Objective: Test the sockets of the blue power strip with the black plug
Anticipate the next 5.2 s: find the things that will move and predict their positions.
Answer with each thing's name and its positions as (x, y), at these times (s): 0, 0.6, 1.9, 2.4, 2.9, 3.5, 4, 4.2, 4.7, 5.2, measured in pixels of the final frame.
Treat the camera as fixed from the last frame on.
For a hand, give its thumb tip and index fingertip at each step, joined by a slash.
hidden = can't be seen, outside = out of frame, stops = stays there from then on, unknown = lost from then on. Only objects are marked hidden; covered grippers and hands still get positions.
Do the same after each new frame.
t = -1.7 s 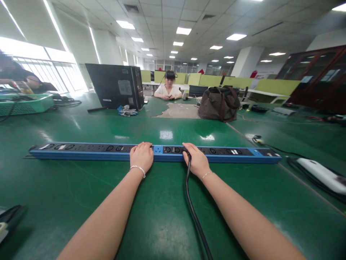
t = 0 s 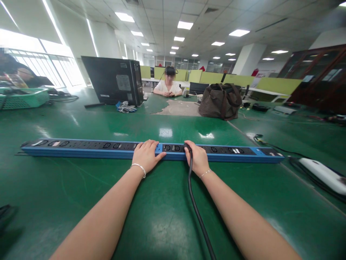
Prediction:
black plug with cable: (187, 146) (221, 136) (225, 147) stops
right hand: (186, 149)/(184, 143) (223, 136)/(220, 131) (225, 150)/(222, 144) (223, 152)/(220, 145) (224, 151)/(221, 145) (225, 151)/(222, 144) (224, 150)/(222, 143) (225, 150)/(225, 142) (224, 150)/(224, 145) (224, 150)/(224, 146)

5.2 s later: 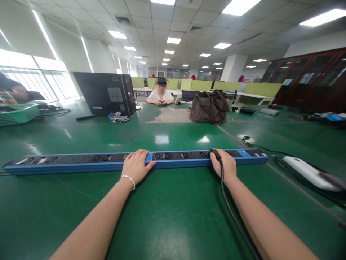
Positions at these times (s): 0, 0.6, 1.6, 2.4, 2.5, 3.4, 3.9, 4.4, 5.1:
black plug with cable: (214, 152) (214, 151) (242, 148) (246, 151) (243, 151) (239, 152) (239, 152) (238, 152) (233, 153)
right hand: (213, 154)/(212, 150) (213, 154)/(213, 148) (244, 147)/(242, 147) (247, 151)/(245, 149) (244, 151)/(243, 149) (238, 152)/(237, 150) (238, 154)/(239, 149) unknown

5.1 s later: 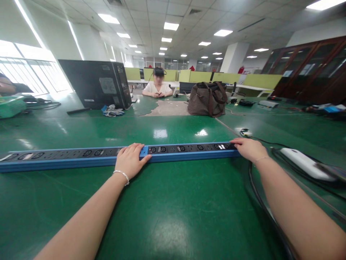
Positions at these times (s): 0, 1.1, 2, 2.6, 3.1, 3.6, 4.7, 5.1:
black plug with cable: (231, 145) hidden (236, 145) (237, 145) (236, 144) (266, 130) (249, 140) (244, 143)

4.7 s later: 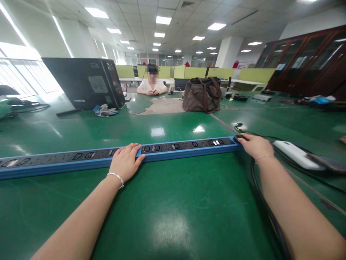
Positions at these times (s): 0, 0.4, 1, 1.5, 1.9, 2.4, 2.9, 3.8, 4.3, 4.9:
black plug with cable: (243, 134) (238, 138) (238, 138) (238, 139) (238, 138) (238, 138) (243, 134) (234, 139) stops

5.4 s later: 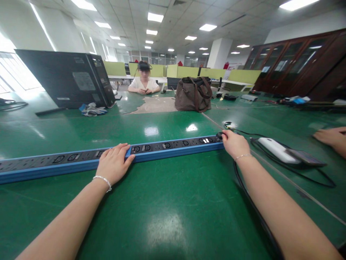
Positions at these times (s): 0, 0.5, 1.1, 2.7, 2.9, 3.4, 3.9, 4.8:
black plug with cable: (220, 136) (218, 138) (218, 138) (240, 121) (226, 127) (198, 137) (196, 138) (195, 140)
right hand: (223, 136)/(223, 133) (221, 137)/(220, 134) (221, 137)/(220, 135) (242, 124)/(241, 119) (233, 128)/(232, 125) (202, 135)/(201, 134) (199, 137)/(198, 136) (196, 140)/(195, 139)

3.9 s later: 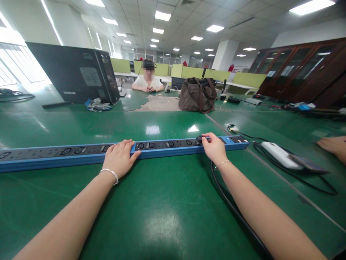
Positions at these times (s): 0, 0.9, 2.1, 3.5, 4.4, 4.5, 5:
black plug with cable: (200, 139) (198, 140) (198, 140) (176, 137) (163, 141) stops
right hand: (203, 138)/(201, 137) (200, 140)/(198, 139) (200, 140)/(198, 139) (180, 137)/(177, 133) unknown

